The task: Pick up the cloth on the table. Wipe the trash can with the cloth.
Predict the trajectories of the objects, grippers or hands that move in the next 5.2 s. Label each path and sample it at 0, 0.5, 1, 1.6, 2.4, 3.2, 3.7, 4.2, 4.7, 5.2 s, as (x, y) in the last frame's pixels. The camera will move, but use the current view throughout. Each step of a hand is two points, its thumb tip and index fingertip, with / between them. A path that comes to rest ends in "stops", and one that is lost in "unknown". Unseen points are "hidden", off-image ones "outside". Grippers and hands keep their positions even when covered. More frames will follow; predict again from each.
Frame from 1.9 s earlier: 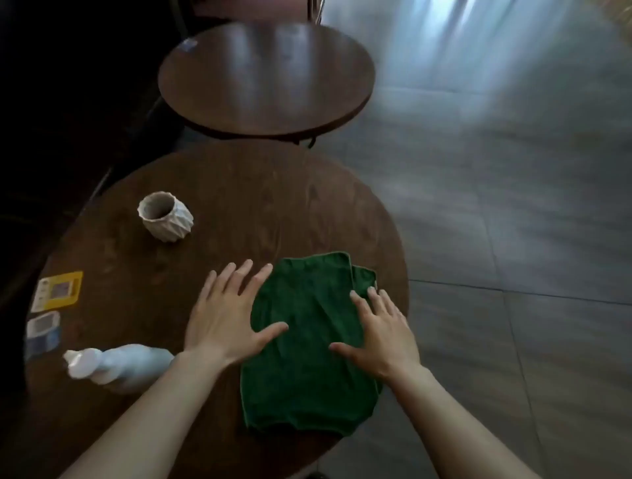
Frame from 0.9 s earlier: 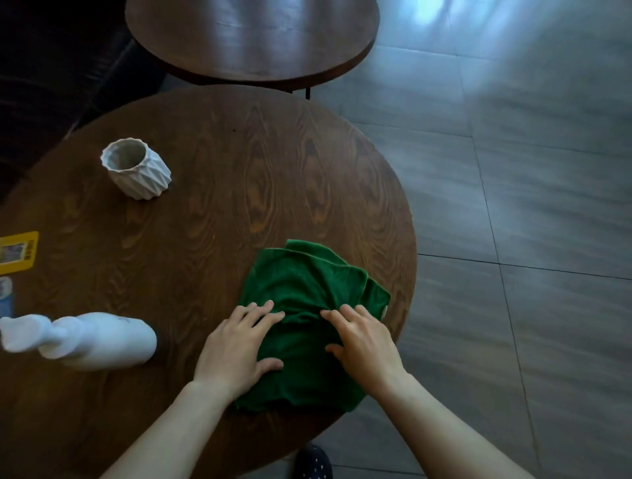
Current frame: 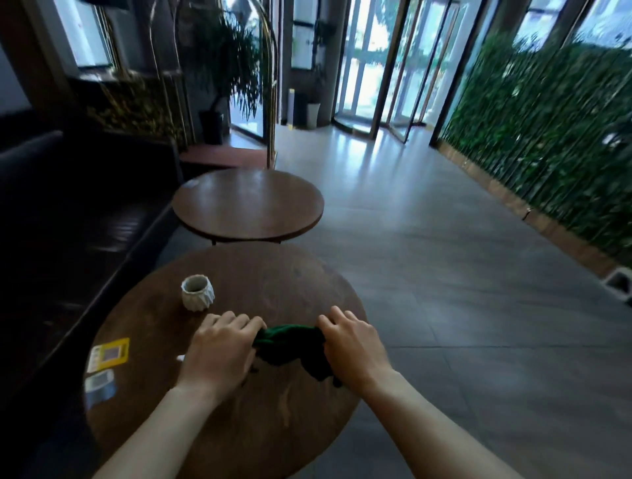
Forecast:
green cloth: (293, 346) (272, 401) outside outside outside outside outside outside outside outside
left hand: (253, 350)/(262, 336) (201, 366)/(217, 344) outside outside outside outside outside outside outside outside
right hand: (330, 337)/(322, 328) (332, 337)/(322, 323) (406, 473)/(391, 453) outside outside outside outside outside outside outside

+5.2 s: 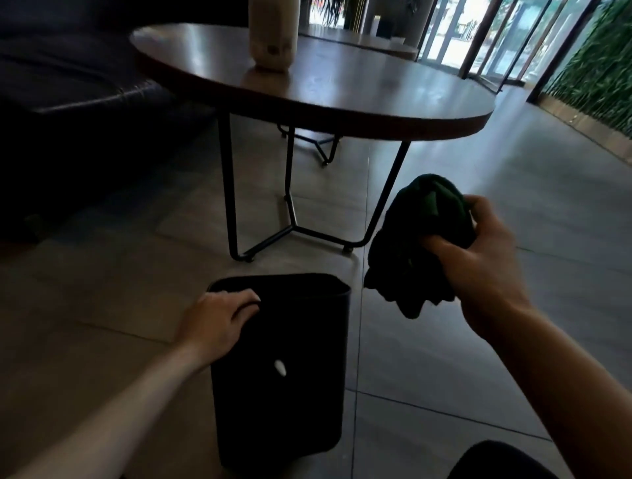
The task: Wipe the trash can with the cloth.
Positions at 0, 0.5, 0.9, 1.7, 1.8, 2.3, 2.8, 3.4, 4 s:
green cloth: (415, 240) (284, 301) (298, 388) (293, 358) (312, 302) (302, 370) (304, 419) (311, 407) (317, 370)
black trash can: (279, 367) (269, 361) (271, 355) (275, 358) (276, 359) (276, 358) (278, 360) stops
left hand: (257, 303)/(262, 301) (250, 310)/(262, 273) (249, 306)/(264, 274) (253, 308)/(268, 275) stops
right hand: (418, 230)/(438, 204) (297, 306)/(294, 281) (272, 439)/(250, 415) (302, 376)/(289, 354) (319, 316)/(317, 290) (317, 386)/(304, 367) (313, 439)/(293, 419) (316, 428)/(301, 411) (327, 396)/(314, 372)

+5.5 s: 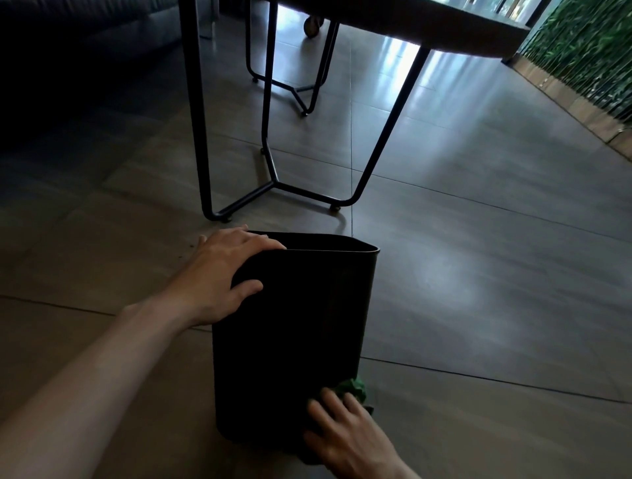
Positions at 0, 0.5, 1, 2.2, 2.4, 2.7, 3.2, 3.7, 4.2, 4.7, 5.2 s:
green cloth: (344, 400) (322, 305) (322, 317) (327, 337) (327, 382) (391, 353) (415, 315) (403, 325) (360, 303) (298, 282) (310, 236)
black trash can: (291, 341) (289, 333) (289, 336) (287, 337) (290, 338) (290, 342) (269, 347) (273, 350) (259, 348) (257, 344) (260, 343)
left hand: (260, 283)/(281, 241) (257, 281)/(276, 239) (259, 282)/(278, 241) (259, 282)/(278, 240) (261, 283)/(279, 241) (259, 289)/(278, 251) (215, 295)/(234, 272) (195, 267)/(222, 240) (267, 289)/(276, 217) (240, 268)/(256, 209) (247, 272)/(267, 217)
right hand: (307, 433)/(307, 434) (322, 328)/(318, 304) (335, 336)/(326, 314) (339, 362)/(332, 335) (338, 421)/(324, 396) (397, 330)/(387, 316) (392, 294)/(369, 251) (347, 290)/(352, 277) (304, 249)/(307, 223) (254, 357)/(251, 299) (280, 274)/(277, 232)

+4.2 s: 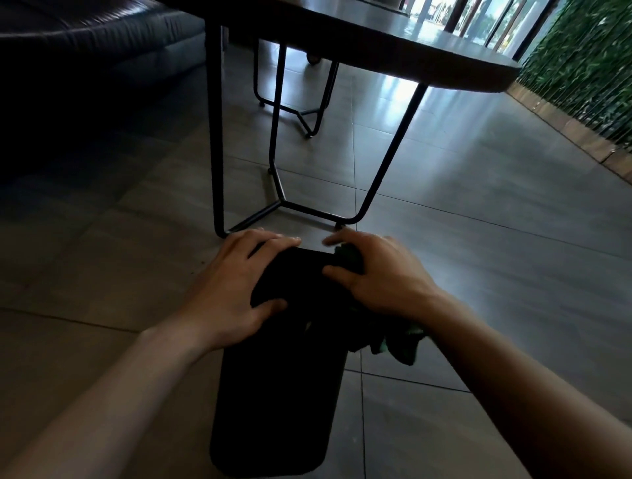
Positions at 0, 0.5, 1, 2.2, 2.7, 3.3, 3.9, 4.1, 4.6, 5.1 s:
green cloth: (375, 318) (315, 297) (327, 254) (318, 259) (318, 289) (366, 398) (350, 316) (356, 335) (359, 322) (301, 312)
black trash can: (281, 360) (278, 357) (281, 356) (272, 357) (272, 356) (261, 361) (232, 362) (233, 356) (297, 349) (294, 347)
left hand: (287, 305)/(297, 237) (262, 284)/(277, 229) (268, 288)/(288, 237) (266, 288)/(285, 237) (264, 288)/(281, 238) (266, 248)/(248, 255) (199, 239)/(202, 251) (192, 232)/(196, 243) (276, 291)/(293, 264) (268, 279)/(288, 258)
right hand: (322, 266)/(324, 242) (274, 370)/(271, 314) (299, 290)/(297, 251) (300, 295)/(298, 256) (311, 330)/(299, 297) (368, 360)/(351, 357) (324, 286)/(314, 266) (320, 301)/(318, 291) (322, 272)/(322, 260) (267, 368)/(274, 330)

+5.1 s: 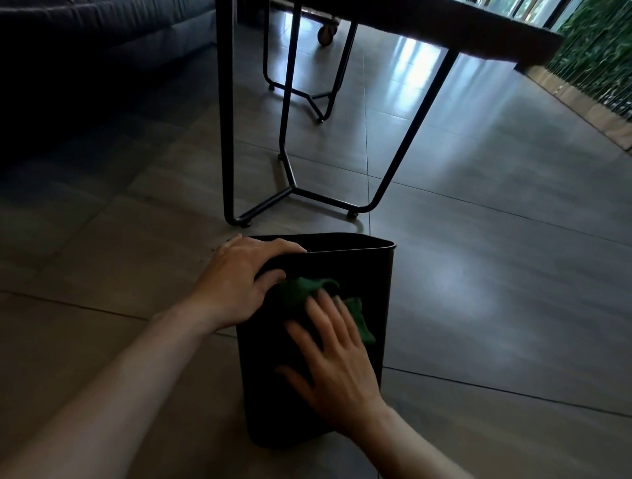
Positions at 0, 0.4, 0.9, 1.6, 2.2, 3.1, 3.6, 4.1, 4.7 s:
green cloth: (318, 304) (326, 293) (327, 350) (331, 271) (337, 266) (349, 290) (351, 273) (352, 270) (467, 324)
black trash can: (311, 341) (320, 339) (322, 340) (322, 340) (323, 339) (327, 340) (328, 339) (331, 340) (313, 339)
left hand: (284, 269)/(305, 247) (290, 272)/(312, 249) (289, 273)/(317, 249) (286, 271)/(312, 248) (285, 285)/(312, 250) (290, 286)/(321, 250) (289, 285)/(320, 251) (292, 288)/(320, 254) (254, 284)/(276, 259)
right hand: (282, 362)/(289, 322) (329, 326)/(318, 310) (328, 389)/(309, 379) (335, 304)/(326, 274) (337, 296)/(329, 268) (356, 324)/(342, 302) (358, 302)/(343, 283) (354, 302)/(340, 283) (476, 266)/(464, 301)

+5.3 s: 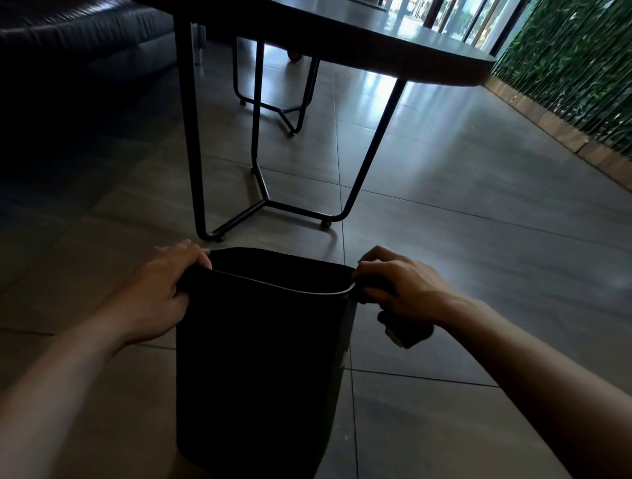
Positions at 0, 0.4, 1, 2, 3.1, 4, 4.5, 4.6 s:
green cloth: (400, 316) (390, 329) (264, 283) (279, 298) (282, 271) (316, 267) (309, 386) (308, 344)
black trash can: (262, 363) (277, 363) (256, 357) (263, 354) (268, 349) (270, 349) stops
left hand: (193, 294)/(210, 280) (254, 272)/(269, 233) (249, 274)/(258, 240) (252, 278)/(256, 246) (240, 253)/(257, 247) (244, 249)/(252, 250) stops
right hand: (359, 289)/(348, 278) (330, 277)/(329, 272) (248, 316)/(258, 286) (275, 339)/(261, 314) (276, 310)/(264, 278) (310, 254)/(334, 250) (276, 417)/(258, 413) (278, 370)/(265, 356)

